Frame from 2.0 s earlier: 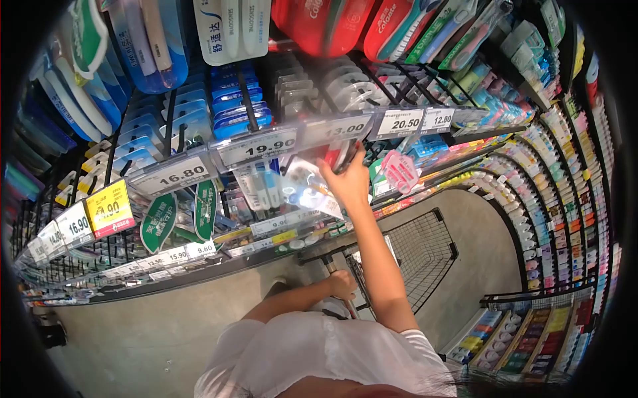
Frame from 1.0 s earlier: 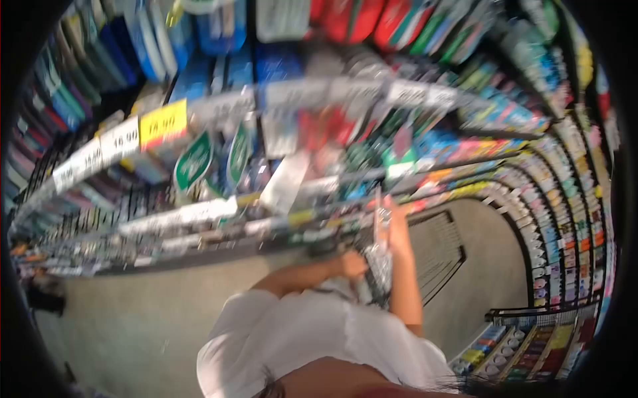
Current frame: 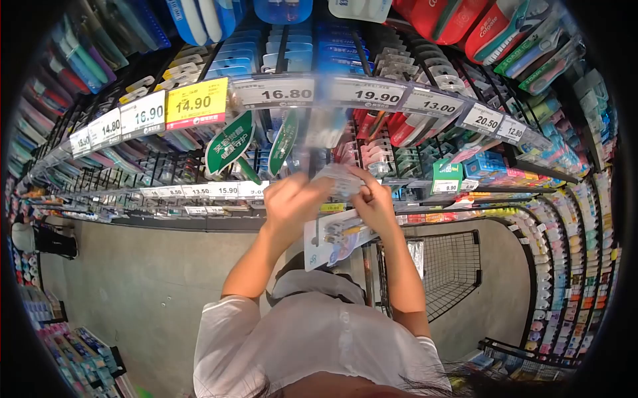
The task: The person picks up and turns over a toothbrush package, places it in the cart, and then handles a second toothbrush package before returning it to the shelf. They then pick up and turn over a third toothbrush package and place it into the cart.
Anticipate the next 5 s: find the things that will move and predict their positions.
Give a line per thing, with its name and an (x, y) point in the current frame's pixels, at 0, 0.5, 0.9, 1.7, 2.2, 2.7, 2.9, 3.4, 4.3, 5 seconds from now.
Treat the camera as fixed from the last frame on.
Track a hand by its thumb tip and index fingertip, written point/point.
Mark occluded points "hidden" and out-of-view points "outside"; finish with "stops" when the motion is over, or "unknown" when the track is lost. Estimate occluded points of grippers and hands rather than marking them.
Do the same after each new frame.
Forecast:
white twin toothbrush package: (341, 237) (343, 231) (345, 215) (336, 187) (336, 189) (301, 278) (281, 289) (293, 317) hidden outside
blue twin toothbrush package: (339, 182) (340, 154) (348, 141) (346, 130) (345, 138) stops
black wire shopping cart: (435, 271) (435, 271) (431, 275) (430, 275) (422, 282) (403, 291) (397, 293) (386, 308) (345, 308) (330, 309)
left hand: (322, 188)/(327, 179) (300, 153)/(292, 142) (366, 265)/(373, 254) (371, 285)/(375, 275) (368, 289)/(374, 280) (348, 297)/(355, 289) (343, 298)/(350, 290) (337, 302)/(343, 295) (282, 314)/(292, 307) (272, 305)/(280, 296)
right hand: (348, 193)/(350, 169) (351, 172)/(358, 172) (355, 155)/(355, 155) (348, 139)/(348, 140) (379, 157)/(389, 148) (326, 250)/(322, 255) (294, 279)/(295, 283) (294, 310)/(288, 308) unknown

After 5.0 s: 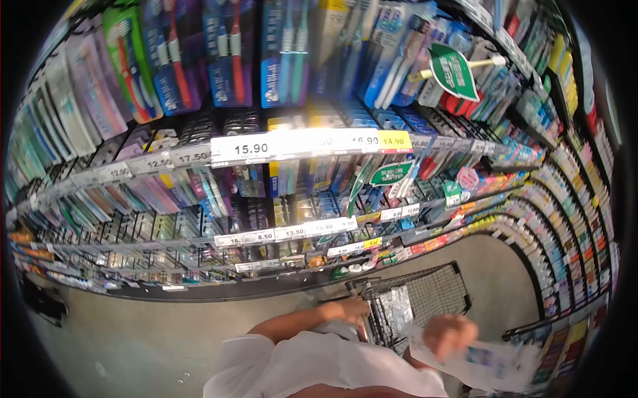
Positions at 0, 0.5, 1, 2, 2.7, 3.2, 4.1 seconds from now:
white twin toothbrush package: (477, 362) (357, 340) (357, 345) (335, 333) (349, 343) (371, 337) hidden
black wire shopping cart: (414, 303) (389, 369) (389, 369) (393, 326) (406, 322) (427, 305) (459, 274)
right hand: (468, 345)/(454, 346) (365, 346)/(367, 349) (359, 347)/(365, 353) (337, 340)/(343, 343) (352, 355)/(353, 359) (377, 350)/(377, 351) (427, 305)/(427, 309)

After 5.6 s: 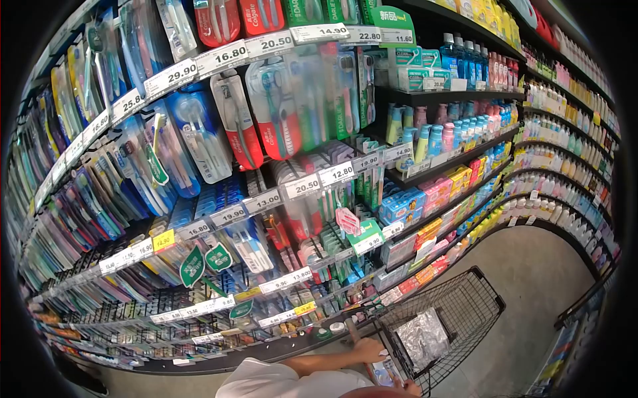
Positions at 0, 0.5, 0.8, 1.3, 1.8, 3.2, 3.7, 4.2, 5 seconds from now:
white twin toothbrush package: (385, 373) (387, 372) (391, 374) (400, 370) (402, 372) outside outside (377, 283) (315, 233)
black wire shopping cart: (439, 328) (442, 326) (445, 325) (449, 316) (444, 315) (390, 347) (368, 358) (408, 346) (411, 317)
left hand: (384, 358)/(377, 353) (387, 358)/(380, 354) (388, 358)/(380, 353) (391, 355)/(386, 352) (390, 356)/(382, 353) (334, 386)/(328, 381) (307, 385)/(305, 380) (349, 369)/(343, 371) (364, 359)/(355, 359)
right hand: (397, 381)/(404, 385) (398, 380)/(407, 388) (401, 378)/(409, 387) (409, 373)/(419, 378) (409, 374)/(417, 375) outside outside (371, 319)/(385, 307) (318, 243)/(324, 235)

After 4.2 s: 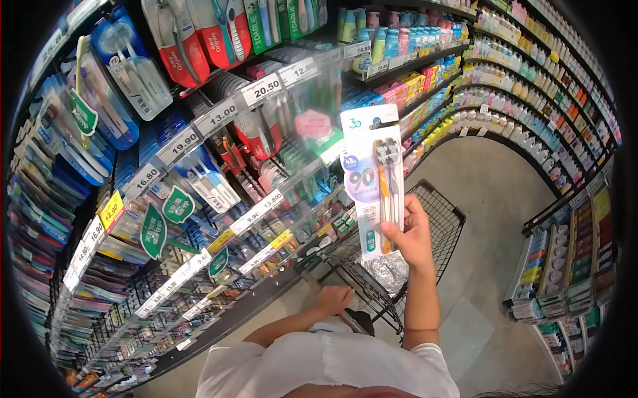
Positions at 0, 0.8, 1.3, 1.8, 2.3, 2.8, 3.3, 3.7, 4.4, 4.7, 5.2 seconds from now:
white twin toothbrush package: (375, 182) (281, 145) (272, 142) (277, 143) (366, 149) (359, 117) (355, 115) (347, 119) (338, 120) (337, 117) (331, 115)
black wire shopping cart: (404, 254) (397, 223) (394, 221) (394, 220) (398, 227) (401, 228) (401, 231) (398, 226) stops
left hand: (352, 292)/(346, 296) (363, 278)/(352, 280) (363, 279)/(353, 281) (363, 277)/(354, 279) (362, 279)/(353, 280) (363, 280)/(354, 280) (363, 280)/(353, 281) (361, 280)/(353, 280) (360, 277)/(354, 277) stops
right hand: (380, 224)/(390, 207) (288, 156)/(292, 146) (277, 152)/(281, 142) (281, 152)/(287, 138) (363, 163)/(335, 162) (369, 135)/(323, 136) (364, 134)/(316, 136) (363, 129)/(310, 136) (345, 136)/(305, 138) (346, 131)/(303, 140) (349, 126)/(301, 140)

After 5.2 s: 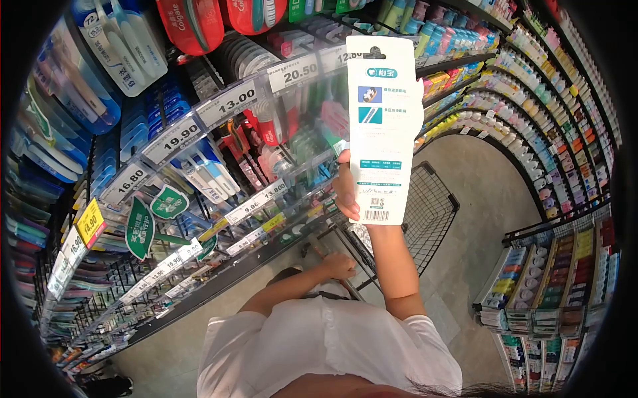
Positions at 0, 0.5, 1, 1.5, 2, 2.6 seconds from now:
white twin toothbrush package: (383, 131) (380, 131) (391, 197) (375, 270) (378, 271) (374, 259)
black wire shopping cart: (397, 225) (396, 227) (394, 230) (389, 235) (381, 234) (368, 240)
left hand: (354, 274)/(346, 271) (355, 273)/(347, 271) (346, 282)/(343, 277) (343, 281)/(338, 277) (336, 284)/(332, 280) (325, 290)/(318, 284)
right hand: (399, 148)/(341, 155) (393, 150)/(333, 156) (384, 214)/(368, 213) (375, 269)/(378, 274) stops

